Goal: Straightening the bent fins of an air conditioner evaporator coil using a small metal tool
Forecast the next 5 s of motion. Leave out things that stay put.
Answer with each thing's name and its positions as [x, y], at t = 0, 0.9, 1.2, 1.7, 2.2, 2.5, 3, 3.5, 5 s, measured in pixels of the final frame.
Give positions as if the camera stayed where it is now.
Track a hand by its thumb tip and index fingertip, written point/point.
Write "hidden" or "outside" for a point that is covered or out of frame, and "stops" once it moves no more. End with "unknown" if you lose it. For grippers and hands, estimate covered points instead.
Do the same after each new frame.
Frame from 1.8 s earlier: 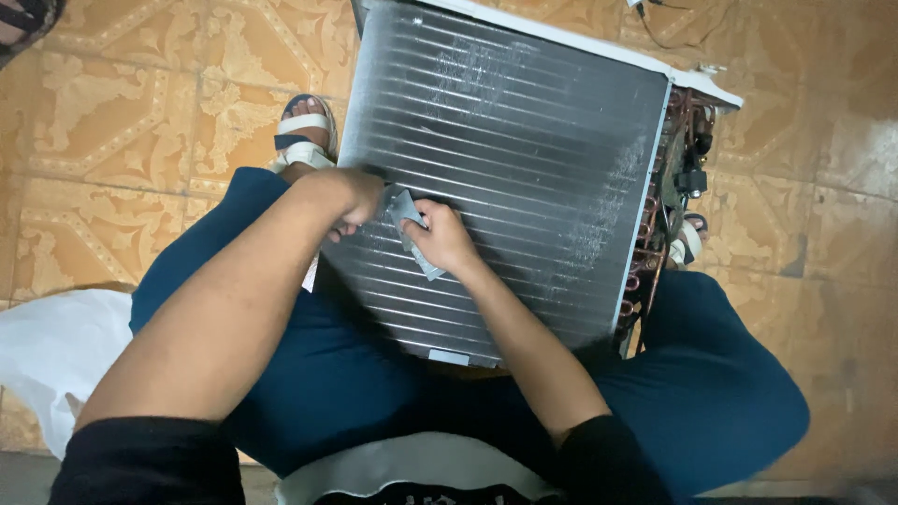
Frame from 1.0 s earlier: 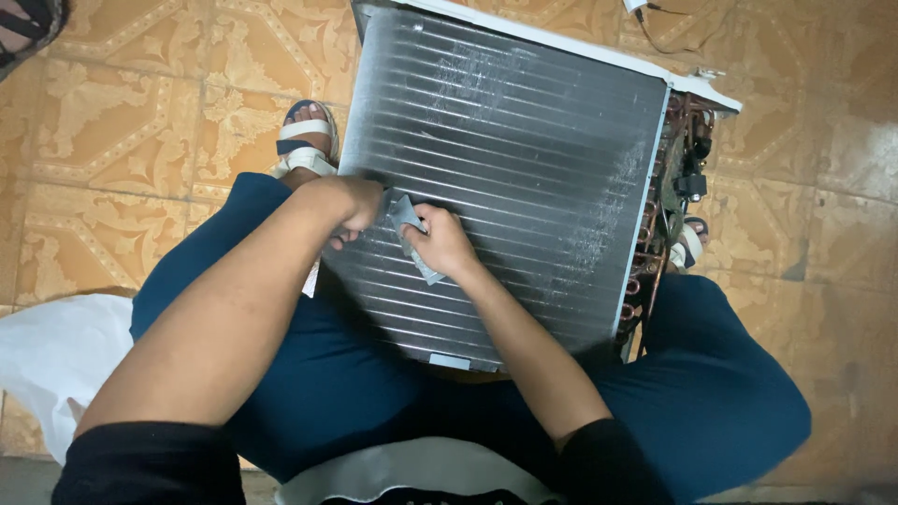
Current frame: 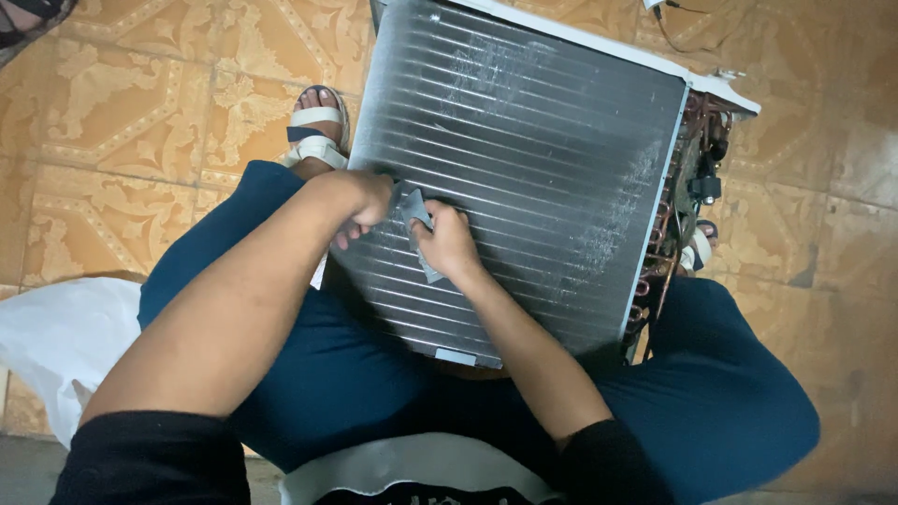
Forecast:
flat grey metal strip with white patch: [397, 192] [388, 159] [407, 166] [583, 250] [583, 244] [581, 254] stops
flat grey metal strip: [420, 233] [462, 203] [478, 199] [651, 253] [655, 260] [642, 262] [635, 261] stops
left hand: [369, 212]/[367, 208] [362, 192]/[363, 184] [377, 191]/[386, 165] [572, 269]/[571, 251] [583, 252]/[583, 244] [589, 259]/[585, 251] [589, 267]/[586, 258] [588, 268]/[581, 263] [589, 257]/[586, 253]
right hand: [409, 226]/[413, 216] [455, 192]/[458, 180] [469, 193]/[476, 177] [669, 268]/[663, 252] [657, 270]/[659, 259] [641, 276]/[645, 268] [637, 269]/[637, 261] [631, 269]/[635, 263] [633, 268]/[641, 267]

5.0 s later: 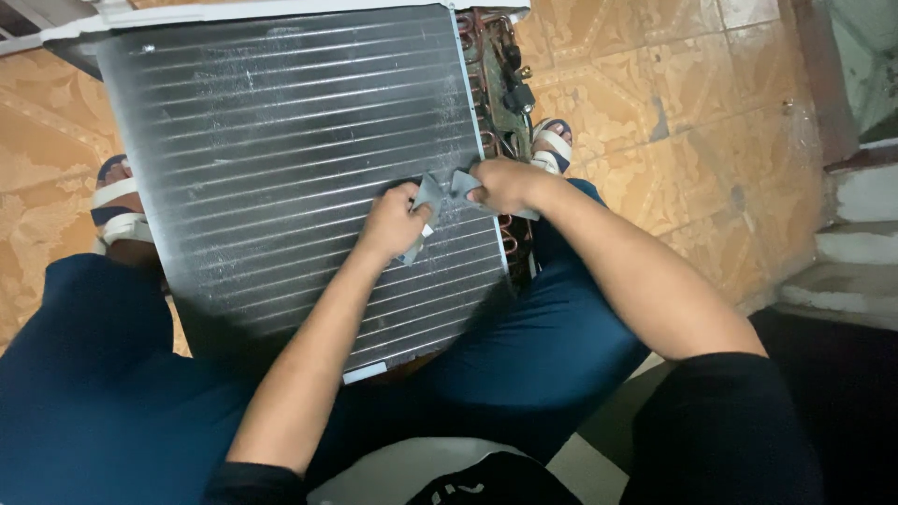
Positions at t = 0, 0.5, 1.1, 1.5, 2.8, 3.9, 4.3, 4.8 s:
flat grey metal strip with white patch: [425, 210] [428, 217] [417, 207] [419, 216] [422, 221] [423, 222] [406, 211] [415, 221]
left hand: [428, 209]/[427, 205] [432, 217]/[429, 219] [421, 206]/[419, 203] [424, 217]/[421, 213] [427, 220]/[424, 219] [426, 223]/[423, 222] [410, 212]/[411, 212] [418, 224]/[418, 222]
right hand: [473, 198]/[483, 193] [468, 204]/[478, 201] [474, 200]/[480, 191] [470, 203]/[478, 198] [459, 204]/[467, 199] [454, 208]/[463, 202] [463, 198]/[475, 193] [462, 213]/[470, 200]

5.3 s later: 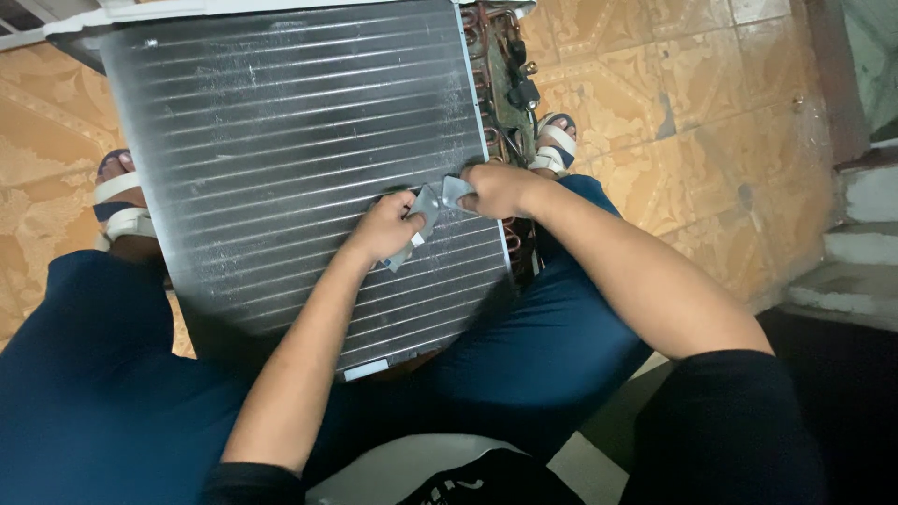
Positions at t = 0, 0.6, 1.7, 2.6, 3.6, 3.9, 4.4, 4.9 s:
left hand: [423, 222]/[420, 224] [424, 223]/[425, 222] [432, 215]/[426, 216] [414, 211]/[412, 205] [417, 211]/[415, 205] [413, 211]/[414, 206] [427, 215]/[426, 211] [426, 212]/[427, 210]
right hand: [463, 204]/[471, 196] [464, 206]/[474, 201] [459, 204]/[468, 195] [477, 199]/[475, 184] [474, 194]/[469, 179] stops

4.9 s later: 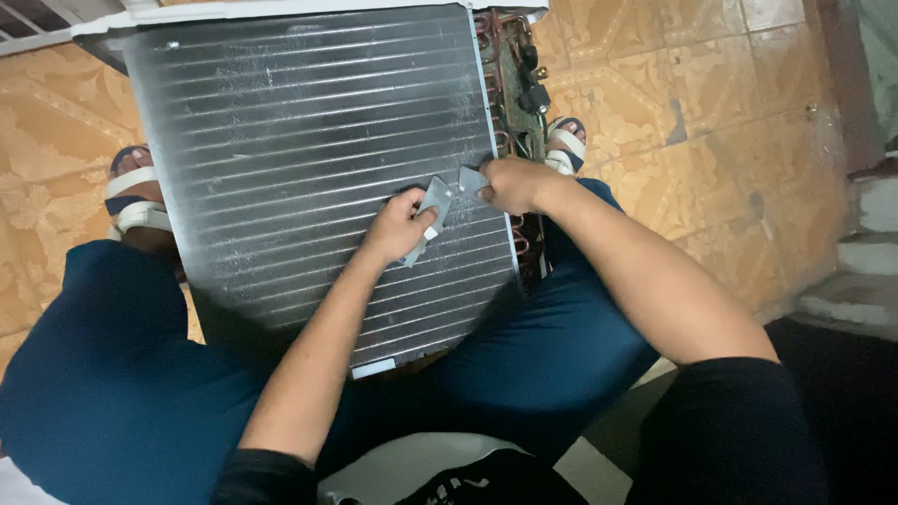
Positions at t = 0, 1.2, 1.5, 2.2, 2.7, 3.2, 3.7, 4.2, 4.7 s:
flat grey metal strip with white patch: [432, 215] [436, 212] [439, 217] [442, 216] [444, 215] [437, 194] [408, 194] [199, 226] hidden
flat grey metal strip: [476, 184] [478, 185] [477, 188] [474, 190] [473, 190] [481, 165] [473, 191] [485, 204] [487, 199]
left hand: [438, 214]/[438, 212] [441, 211]/[441, 205] [443, 216]/[440, 216] [441, 219]/[438, 217] [445, 219]/[441, 213] [438, 194]/[438, 189] [406, 205]/[407, 191] [172, 237]/[161, 188] [208, 199]/[208, 201]
right hand: [486, 195]/[490, 189] [485, 191]/[489, 189] [487, 197]/[494, 200] [486, 200]/[496, 208] [483, 199]/[496, 204] [484, 170]/[489, 159] [474, 218]/[484, 192] [486, 219]/[495, 198] [489, 231]/[495, 199]

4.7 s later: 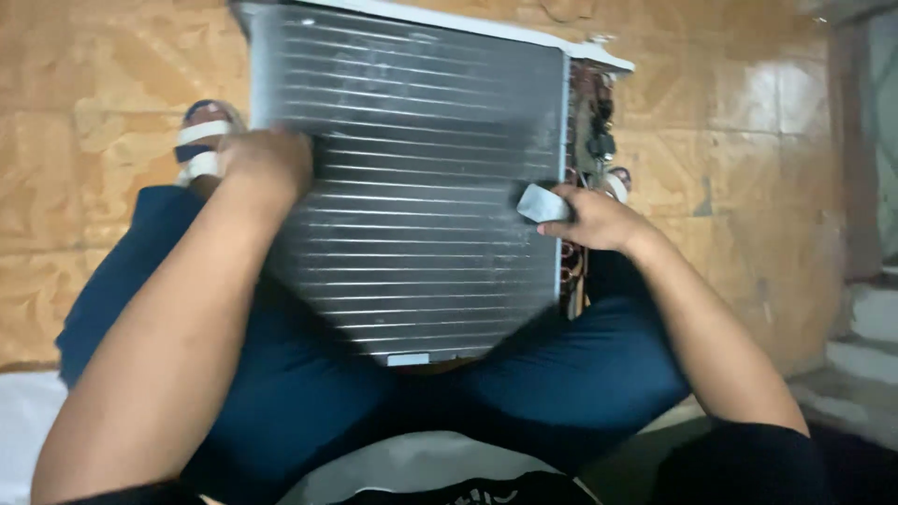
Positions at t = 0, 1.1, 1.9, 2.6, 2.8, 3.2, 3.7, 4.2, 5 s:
flat grey metal strip: [544, 206] [521, 219] [514, 221] stops
left hand: [291, 158]/[285, 161] [472, 254]/[466, 243] [472, 250]/[468, 247] [477, 247]/[472, 246] [478, 249]/[472, 248] [477, 246]/[473, 243] [473, 246]/[466, 242] [477, 246]/[472, 243] [478, 245]/[474, 242]
right hand: [543, 235]/[550, 208] [528, 224]/[537, 223] [521, 225]/[531, 227] stops

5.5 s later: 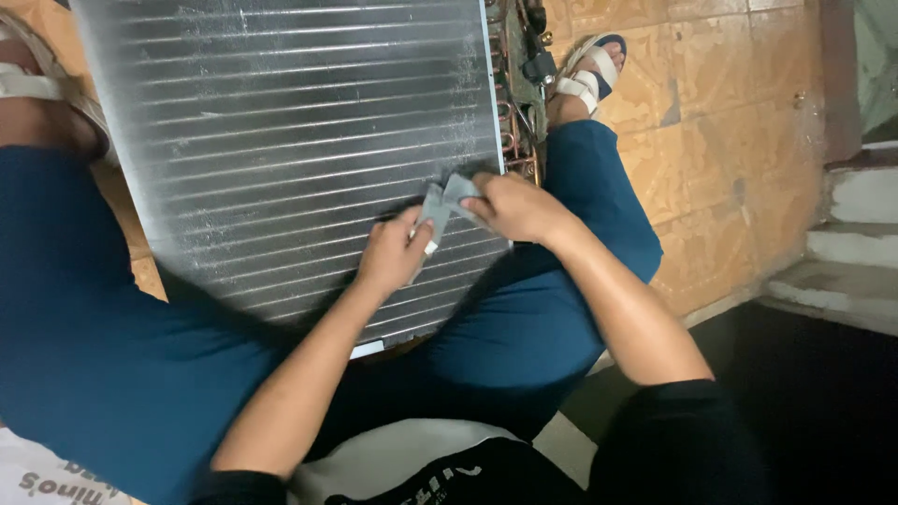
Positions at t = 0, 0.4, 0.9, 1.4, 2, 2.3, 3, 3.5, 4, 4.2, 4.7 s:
flat grey metal strip with white patch: [432, 222] [429, 221] [434, 229] [435, 227] [431, 218] [440, 213] [437, 216] [420, 208] [429, 210] [423, 208] [423, 222]
flat grey metal strip: [463, 196] [472, 195] [470, 198] [470, 201] [479, 182] [479, 184] [472, 186] [485, 172] [478, 184] [476, 187] [472, 193]
left hand: [426, 226]/[426, 215] [423, 226]/[426, 216] [433, 234]/[431, 226] [433, 233]/[430, 223] [429, 222]/[430, 210] [440, 218]/[438, 208] [437, 218]/[431, 209] [420, 208]/[424, 196] [424, 208]/[429, 197] [419, 208]/[424, 197] [420, 227]/[421, 217]
right hand: [468, 205]/[483, 207] [482, 200]/[493, 204] [477, 208]/[491, 209] [476, 207]/[487, 212] [489, 190]/[498, 196] [489, 194]/[496, 197] [479, 198]/[489, 197] [492, 179]/[504, 180] [488, 192]/[492, 189] [483, 197]/[487, 191] [480, 206]/[486, 197]

